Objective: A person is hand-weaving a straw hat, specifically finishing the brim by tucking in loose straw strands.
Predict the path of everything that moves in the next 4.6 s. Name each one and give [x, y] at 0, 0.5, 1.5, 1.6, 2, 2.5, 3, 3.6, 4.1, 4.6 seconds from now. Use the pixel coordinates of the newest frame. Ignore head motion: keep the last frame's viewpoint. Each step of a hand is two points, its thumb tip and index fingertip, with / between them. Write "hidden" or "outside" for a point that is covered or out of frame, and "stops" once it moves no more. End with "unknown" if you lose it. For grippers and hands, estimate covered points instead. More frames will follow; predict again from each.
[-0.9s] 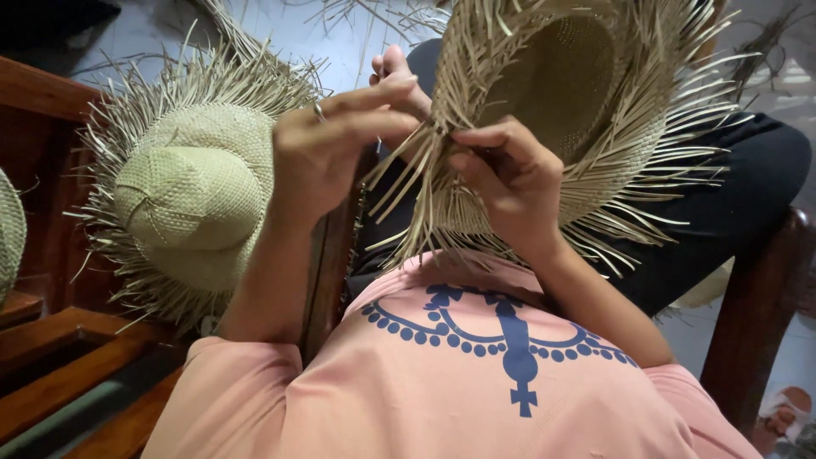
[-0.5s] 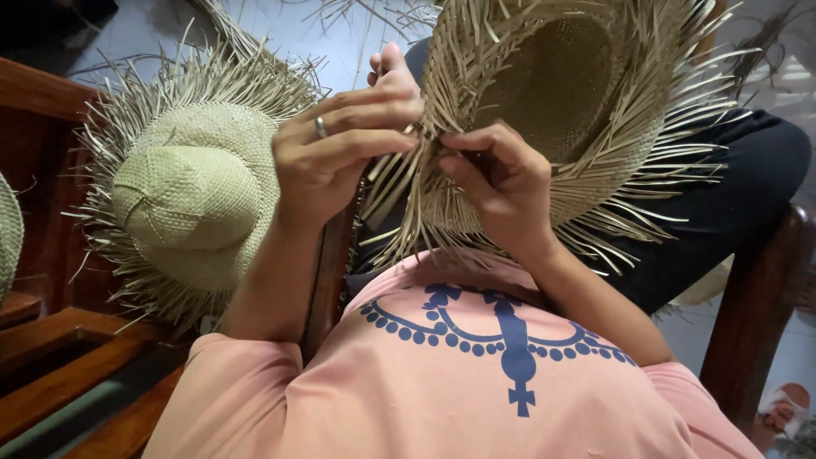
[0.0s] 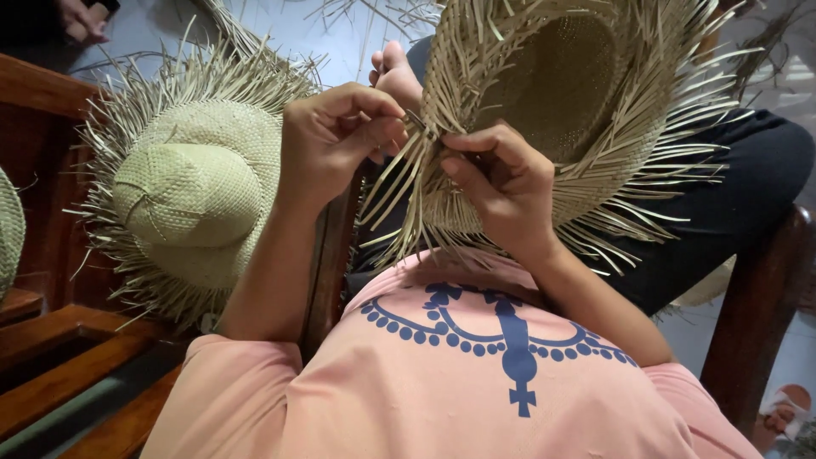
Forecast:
fringed woven straw hat: [556, 105] [556, 107] [543, 103] [543, 103] [548, 100] [543, 96] [542, 98] [543, 96] [533, 92] [507, 106]
left hand: [403, 123]/[401, 116] [409, 126]/[403, 117] [397, 113]/[390, 103] [390, 102]/[379, 96] [418, 120]/[393, 92] [403, 107]/[382, 83] [400, 103]/[382, 88] [404, 104]/[387, 77] [369, 98]/[375, 93] [339, 61]/[336, 72]
right hand: [445, 162]/[447, 144] [441, 166]/[447, 150] [445, 172]/[425, 130] [449, 173]/[423, 130] [458, 164]/[434, 125] [467, 215]/[429, 139] [454, 183]/[433, 145] [488, 160]/[468, 134] [486, 179]/[488, 179] [449, 193]/[446, 181]

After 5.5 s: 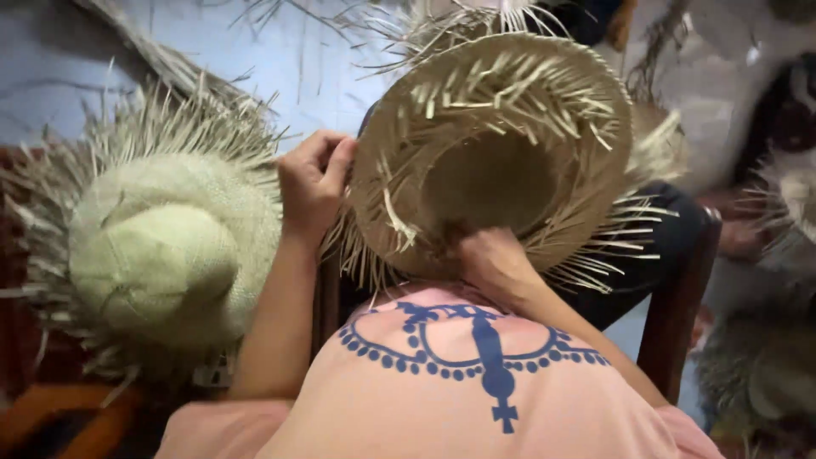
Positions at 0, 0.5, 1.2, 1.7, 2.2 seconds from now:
left hand: [353, 139]/[357, 150] [341, 101]/[331, 135] [317, 104]/[323, 109] [368, 125]/[370, 136] [408, 76]/[402, 94]
right hand: [462, 254]/[464, 257] [487, 243]/[473, 235] [481, 263]/[481, 253] [483, 264]/[489, 263] [479, 266]/[484, 260]

